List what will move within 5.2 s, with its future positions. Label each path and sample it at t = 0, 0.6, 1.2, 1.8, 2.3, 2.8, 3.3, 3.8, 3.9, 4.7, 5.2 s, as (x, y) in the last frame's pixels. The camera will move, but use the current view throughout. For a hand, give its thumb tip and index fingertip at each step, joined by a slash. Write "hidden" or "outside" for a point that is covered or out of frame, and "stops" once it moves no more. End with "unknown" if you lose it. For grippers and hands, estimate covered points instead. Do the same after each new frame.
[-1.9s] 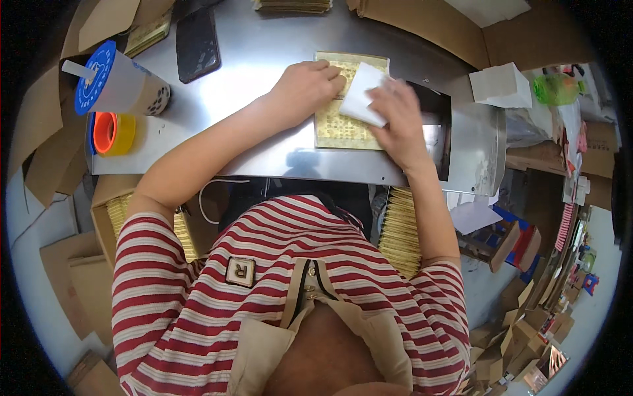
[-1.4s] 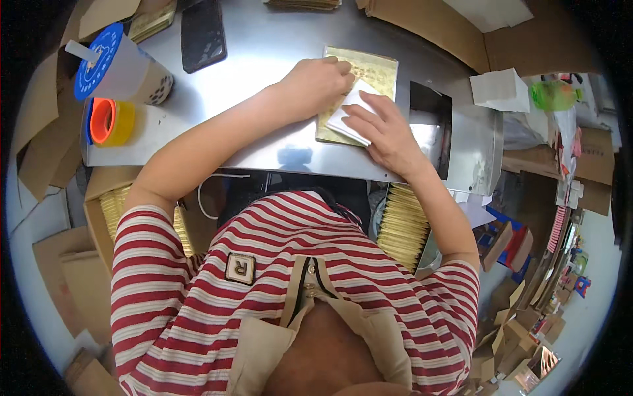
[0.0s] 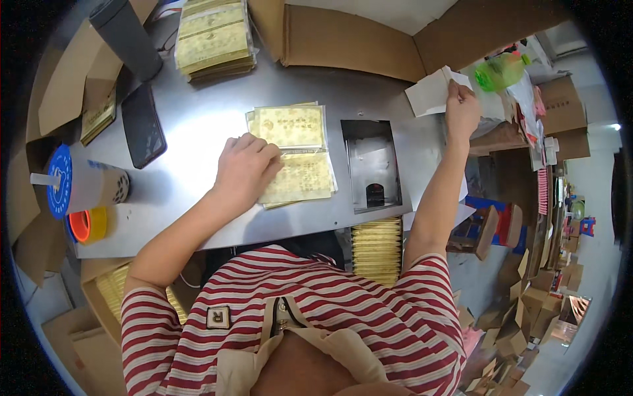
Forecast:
folded white paper leaflet: (457, 80) (299, 107) hidden hidden hidden hidden hidden hidden hidden hidden hidden
gold foil pouch: (293, 153) (292, 148) (297, 156) (351, 163) hidden hidden hidden hidden hidden hidden hidden
left hand: (276, 165)/(273, 159) (288, 154)/(282, 150) (286, 173)/(278, 159) (358, 166)/(358, 157) (403, 247)/(413, 236) (374, 288)/(380, 280) (375, 305)/(381, 298) (369, 327)/(375, 322) (366, 331)/(372, 328) (355, 340)/(359, 337) (350, 342)/(357, 341)
right hand: (450, 82)/(455, 84) (327, 122)/(316, 120) (309, 168)/(306, 161) (354, 237)/(354, 230) (372, 290)/(365, 291) (369, 380)/(372, 381) (364, 367)/(377, 376) (361, 366)/(369, 366) (360, 365)/(368, 365) (360, 357)/(370, 365) (359, 356)/(369, 357)

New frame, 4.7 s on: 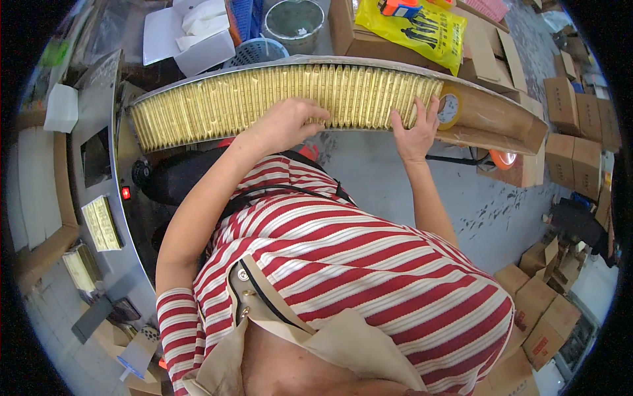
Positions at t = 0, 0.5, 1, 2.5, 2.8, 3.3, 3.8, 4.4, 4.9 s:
left hand: (321, 128)/(325, 118) (329, 134)/(338, 121) (327, 133)/(338, 116) (324, 122)/(330, 104) (323, 124)/(330, 101) (330, 121)/(319, 84) (318, 119)/(297, 86) (338, 110)/(324, 80) (320, 111)/(289, 77)
right hand: (394, 112)/(416, 98) (393, 113)/(396, 98) (367, 113)/(392, 98) (370, 115)/(395, 97) (374, 113)/(400, 96) (376, 113)/(401, 94) (376, 112)/(397, 94) (401, 107)/(415, 91) (442, 102)/(450, 98)

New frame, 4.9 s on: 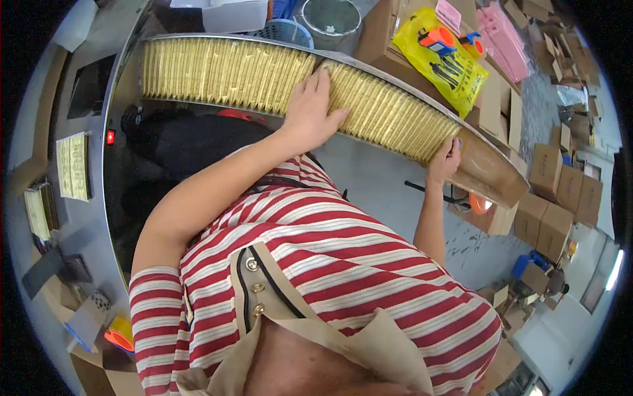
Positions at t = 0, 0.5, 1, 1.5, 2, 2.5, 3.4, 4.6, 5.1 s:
bundle of gold foil packets: (392, 111) (388, 107) (390, 111) (362, 84) (123, 338) (255, 367) (223, 377) hidden hidden
roll of clear packing tape: (459, 147) (459, 147) (459, 147) hidden hidden hidden hidden (456, 142) (359, 98)
left hand: (342, 113)/(324, 70) (351, 118)/(314, 64) (351, 119)/(320, 66) (305, 114)/(251, 45) (155, 323)/(162, 361) (276, 349)/(298, 362) (187, 324)/(178, 324) (302, 114)/(312, 108) (297, 122)/(308, 116)
right hand: (447, 139)/(454, 137) (418, 130)/(446, 123) (417, 131)/(454, 125) (425, 119)/(471, 99) (74, 263)/(35, 265) (232, 360)/(212, 378) (128, 341)/(111, 336) (449, 131)/(472, 133) (360, 102)/(379, 90)

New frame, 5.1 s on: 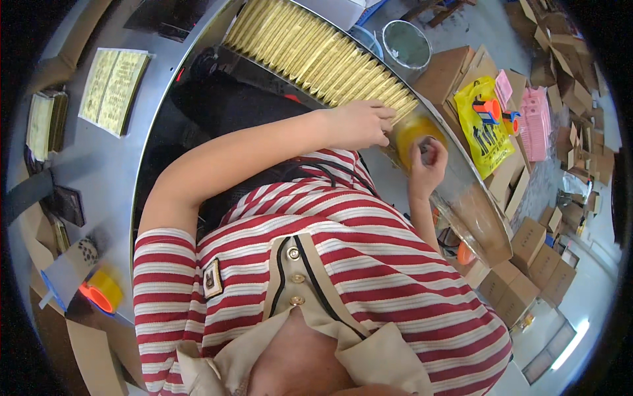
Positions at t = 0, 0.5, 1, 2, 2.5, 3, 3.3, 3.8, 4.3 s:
left hand: (370, 144)/(379, 142) (353, 106)/(358, 98) (352, 103)/(356, 93) (348, 105)/(357, 86) (343, 102)/(349, 85) (342, 103)/(350, 86) (341, 103)/(350, 84) (338, 101)/(347, 85) (335, 98)/(343, 84)
right hand: (419, 147)/(437, 143) (385, 113)/(415, 103) (377, 115)/(412, 100) (374, 118)/(416, 102) (376, 118)/(414, 99) stops

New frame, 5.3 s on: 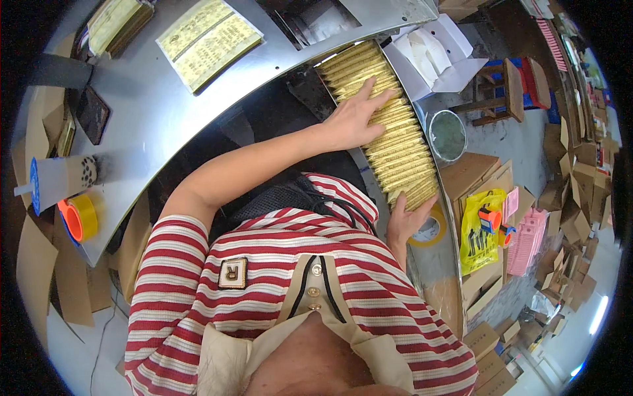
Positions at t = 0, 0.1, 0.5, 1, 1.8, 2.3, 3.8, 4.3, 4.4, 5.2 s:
folded white paper leaflet: hidden hidden hidden hidden hidden hidden outside outside outside (233, 69)
gold foil pouch: (208, 42) (208, 42) (208, 42) (208, 42) (208, 42) (208, 42) (233, 60) (231, 55) stops
stack of gold foil pouches: (209, 44) (209, 44) (209, 44) (209, 44) (209, 44) (209, 44) (229, 59) (224, 52) (219, 52) (208, 49)
left hand: (381, 128)/(392, 91) (380, 129)/(391, 92) (378, 128)/(389, 94) (366, 96)/(361, 60) outside outside (240, 50)/(226, 25) (235, 41)/(224, 19) (223, 46)/(216, 26) (217, 52)/(216, 38)
right hand: (403, 194)/(436, 191) (403, 194)/(436, 191) (403, 193)/(437, 191) (401, 193)/(436, 191) (434, 98)/(449, 75) outside outside outside outside (260, 79)/(221, 84)

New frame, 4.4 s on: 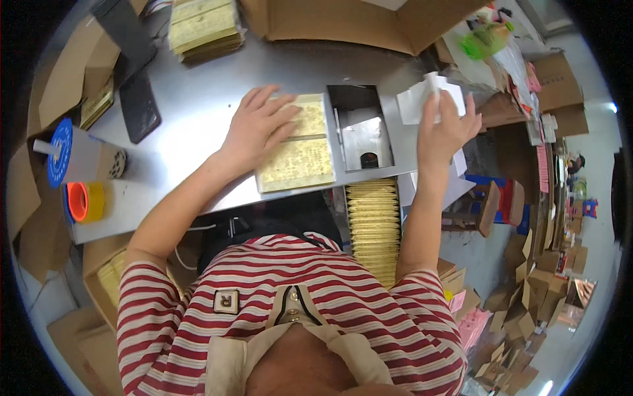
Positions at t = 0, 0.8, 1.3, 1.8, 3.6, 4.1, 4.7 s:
folded white paper leaflet: (432, 87) (292, 155) hidden hidden hidden hidden hidden
folded white paper leaflet: hidden hidden hidden hidden (328, 77) (288, 126) hidden
gold foil pouch: (295, 142) (295, 136) (292, 134) (291, 129) hidden hidden hidden
gold foil pouch: hidden hidden hidden hidden (305, 119) (300, 129) (336, 117)
left hand: (292, 127)/(294, 105) (282, 124)/(286, 112) (277, 161)/(282, 135) (273, 175)/(272, 149) (285, 130)/(280, 127) (286, 139)/(277, 130) (331, 132)/(326, 124)
right hand: (425, 101)/(432, 92) (307, 172)/(280, 166) (294, 162)/(286, 135) (292, 133)/(293, 119) (349, 90)/(346, 83) (304, 115)/(304, 112) (432, 97)/(449, 96)

